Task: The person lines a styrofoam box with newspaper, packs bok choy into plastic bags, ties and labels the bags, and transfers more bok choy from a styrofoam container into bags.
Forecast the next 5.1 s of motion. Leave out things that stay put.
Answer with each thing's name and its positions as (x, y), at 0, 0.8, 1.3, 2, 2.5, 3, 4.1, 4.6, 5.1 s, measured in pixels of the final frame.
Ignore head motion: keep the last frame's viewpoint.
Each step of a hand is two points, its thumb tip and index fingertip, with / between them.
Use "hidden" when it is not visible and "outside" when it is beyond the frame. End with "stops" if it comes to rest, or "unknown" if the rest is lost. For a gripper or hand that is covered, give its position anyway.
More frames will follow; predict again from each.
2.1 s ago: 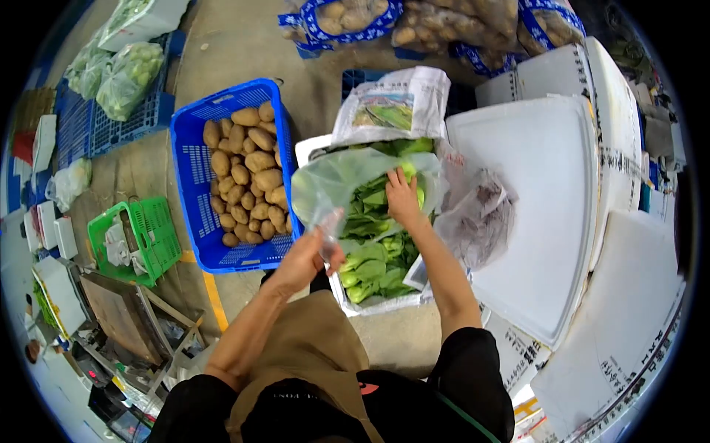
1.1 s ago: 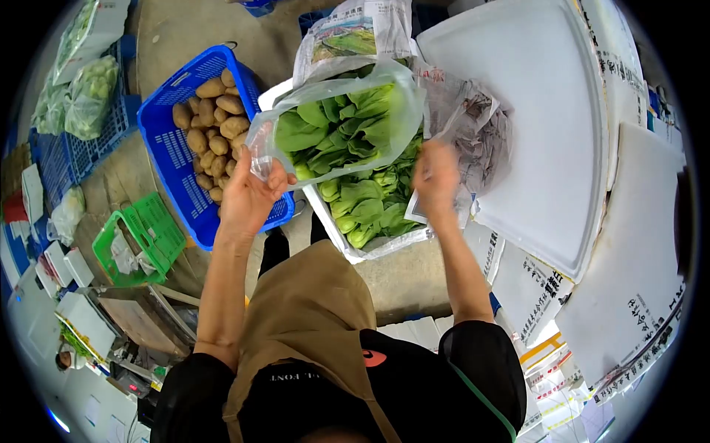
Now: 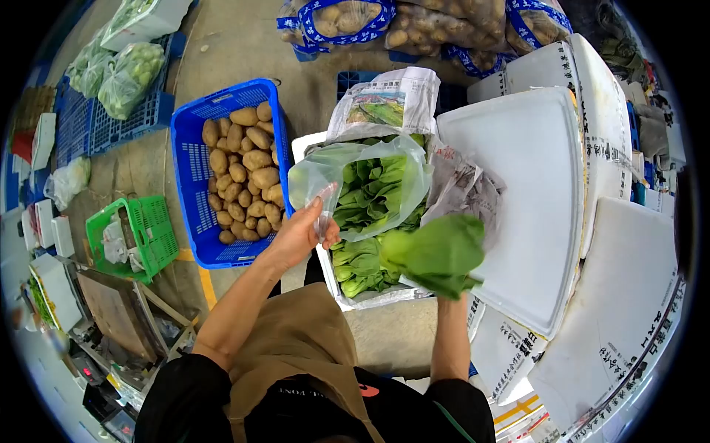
translucent plastic bag of bok choy: (362, 185) (372, 188) (372, 190) (371, 190) (370, 193) (367, 193) (360, 182) (329, 187) (231, 237)
large leafy bok choy bunch: (435, 255) (398, 184) (406, 187) (403, 189) (403, 192) (401, 192) (377, 183) hidden hidden
small bok choy bunch: hidden hidden (357, 279) (357, 279) (364, 281) (413, 287) (330, 179) hidden hidden
left hand: (317, 197)/(336, 189) (310, 182)/(335, 178) (312, 198)/(333, 192) (317, 208)/(335, 200) (318, 215)/(334, 206) (308, 219)/(327, 209) (290, 203)/(313, 206) (323, 220)/(359, 209) (81, 318)/(101, 338)
right hand: (451, 243)/(443, 227) (394, 244)/(404, 235) (362, 252)/(379, 263) (361, 251)/(370, 264) (370, 273)/(371, 275) (415, 301)/(425, 294) (340, 177)/(342, 181) (434, 214)/(478, 210) (291, 269)/(291, 257)

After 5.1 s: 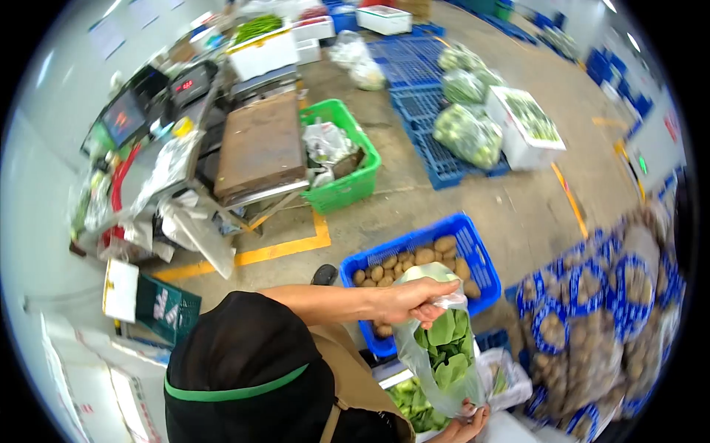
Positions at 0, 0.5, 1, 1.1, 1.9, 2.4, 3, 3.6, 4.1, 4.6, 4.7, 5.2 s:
translucent plastic bag of bok choy: (440, 343) (316, 172) (250, 132) stops
head of bok choy: hidden hidden hidden hidden hidden hidden (393, 399) (400, 400) (388, 417) (414, 387) (419, 360) (313, 142)
head of bok choy: hidden hidden hidden hidden hidden hidden (418, 378) (418, 378) (419, 386) (423, 382) (431, 354) (302, 127)
left hand: (455, 279)/(438, 304) (220, 108)/(230, 118) (192, 118)/(200, 120) (193, 122)/(202, 123) (182, 134)/(198, 139) (212, 132)/(213, 142) (321, 276)/(312, 281) (418, 385)/(429, 384) (416, 383)/(433, 382) (414, 374)/(419, 374) (409, 353)/(420, 349) (259, 137)/(262, 121)
right hand: (477, 410)/(481, 406) (346, 124)/(354, 121) (252, 88)/(252, 85) (244, 88)/(245, 86) (237, 91)/(246, 83) (279, 157)/(289, 151) (393, 386)/(392, 393) (398, 404)/(390, 403) (385, 419)/(389, 409) (399, 392)/(403, 387) (410, 371)/(412, 357) (295, 150)/(300, 144)

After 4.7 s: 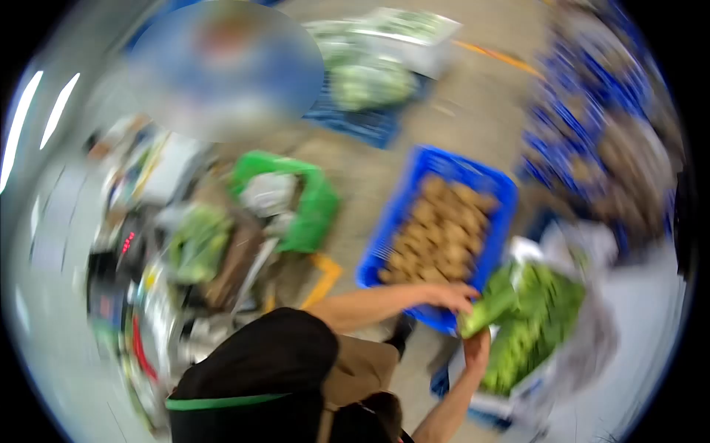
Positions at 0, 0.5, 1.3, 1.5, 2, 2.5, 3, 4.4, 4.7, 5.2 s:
translucent plastic bag of bok choy: (199, 243) (199, 243) (184, 246) (181, 245) (174, 249) stops
head of bok choy: (486, 310) (224, 209) (182, 244) (192, 244) (181, 244) stops
head of bok choy: (494, 293) (209, 205) (176, 242) (183, 240) (177, 239) stops
crumpled clear plastic bag: (165, 315) (165, 315) (165, 315) (165, 315) (164, 317) (145, 343) (139, 337) (147, 330) stops
red-bordered barcode label: hidden hidden hidden hidden hidden (133, 314) (133, 314) (135, 303) (135, 305) (140, 299)
left hand: (468, 315)/(478, 301) (178, 244)/(173, 229) (150, 270)/(154, 268) (151, 269)/(156, 267) (145, 293)/(130, 297) (109, 338)/(108, 333) (105, 333)/(99, 328) (124, 308)/(124, 308) (135, 306)/(141, 303) (136, 301)/(142, 299)
right hand: (486, 329)/(478, 313) (213, 230)/(218, 219) (181, 255)/(171, 243) (187, 263)/(177, 253) (165, 256)/(160, 252) (131, 279)/(127, 277) (138, 306)/(136, 305) (137, 300)/(137, 294) (136, 303)/(135, 298) (133, 300)/(131, 299)

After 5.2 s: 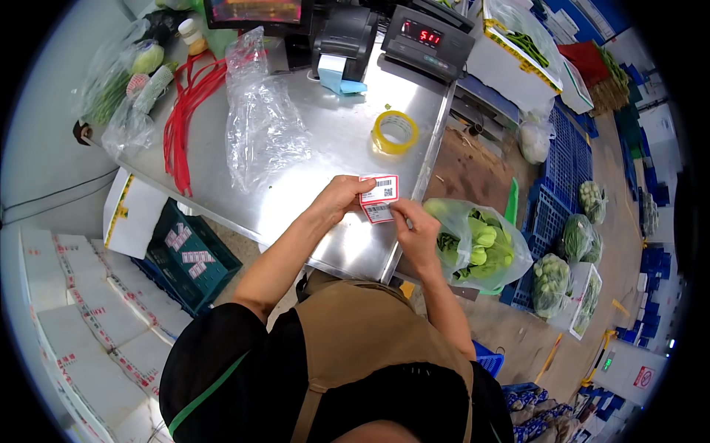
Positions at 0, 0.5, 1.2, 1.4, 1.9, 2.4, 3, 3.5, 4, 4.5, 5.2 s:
red-bordered barcode label: (379, 212) (510, 178) (481, 217) (477, 220) (495, 220) (523, 211) (504, 208) (507, 215) (504, 217) (498, 216) hidden
red-bordered barcode label: (379, 188) (318, 175) (310, 173) stops
left hand: (374, 180)/(378, 185) (307, 168)/(292, 166) (455, 266)/(455, 276) (448, 265)/(456, 273) (464, 271)/(465, 275) (508, 259)/(510, 250) (476, 232)/(476, 233) (483, 226)/(481, 226) (486, 239)/(492, 238) (488, 255)/(492, 251) (500, 225)/(504, 213)
right hand: (394, 211)/(395, 205) (519, 176)/(520, 172) (488, 200)/(491, 186) (484, 226)/(476, 220) (519, 280)/(516, 280) (520, 253)/(517, 234) (495, 253)/(492, 255) (495, 257)/(497, 266) (509, 262)/(504, 254) (493, 258)/(488, 251) (459, 286)/(465, 283)

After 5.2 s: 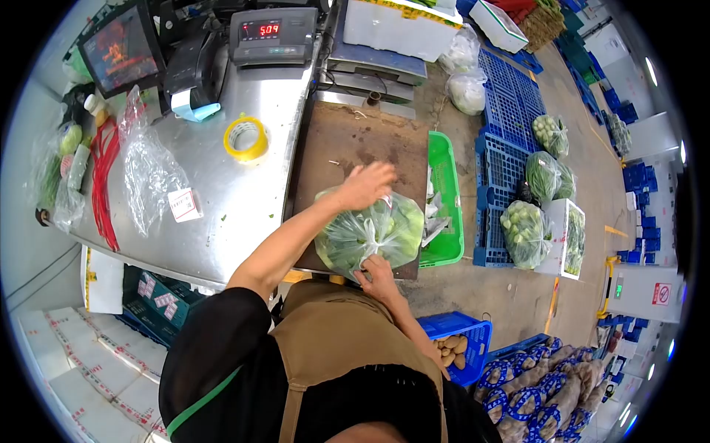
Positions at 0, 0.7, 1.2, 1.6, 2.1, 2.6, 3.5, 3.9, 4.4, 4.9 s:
translucent plastic bag of bok choy: (369, 231) (351, 244) (452, 270) (487, 255) (495, 218) (489, 173) (529, 130) stops
red-bordered barcode label: hidden hidden (547, 278) (578, 259) (581, 201) hidden hidden hidden hidden hidden
left hand: (386, 194)/(390, 179) (420, 252)/(416, 232) (524, 282)/(521, 272) (561, 279)/(566, 274) (573, 218)/(575, 217) (554, 148)/(552, 140) (527, 184)/(519, 188) (515, 267)/(506, 268) (495, 330)/(488, 332) (383, 353)/(374, 352)
right hand: (358, 274)/(364, 269) (459, 286)/(458, 291) (548, 320)/(547, 318) (573, 280)/(571, 276) (585, 214)/(581, 211) (556, 139)/(557, 141) (509, 169)/(510, 171) (507, 216)/(501, 216) (467, 279)/(458, 279) (392, 281)/(386, 279)

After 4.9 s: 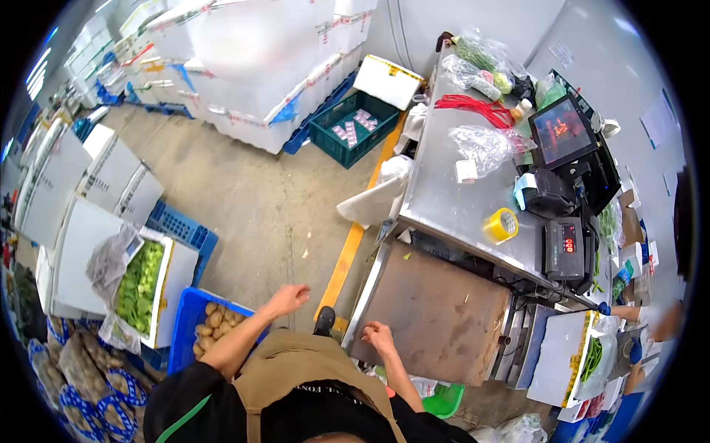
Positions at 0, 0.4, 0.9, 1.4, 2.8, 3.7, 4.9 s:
flat whitish plastic bag: hidden hidden hidden hidden (404, 129) (394, 115) (408, 118)
left hand: (307, 297)/(307, 290) (391, 161)/(391, 160) (403, 160)/(402, 159) (400, 177)/(397, 181) (404, 136)/(404, 135) (395, 122)/(393, 123) (388, 139)/(386, 143)
right hand: (367, 329)/(366, 325) (402, 336)/(400, 333) (349, 261)/(352, 264) (338, 277)/(342, 282) (365, 192)/(363, 197) (360, 183)/(358, 190) (417, 111)/(412, 114)

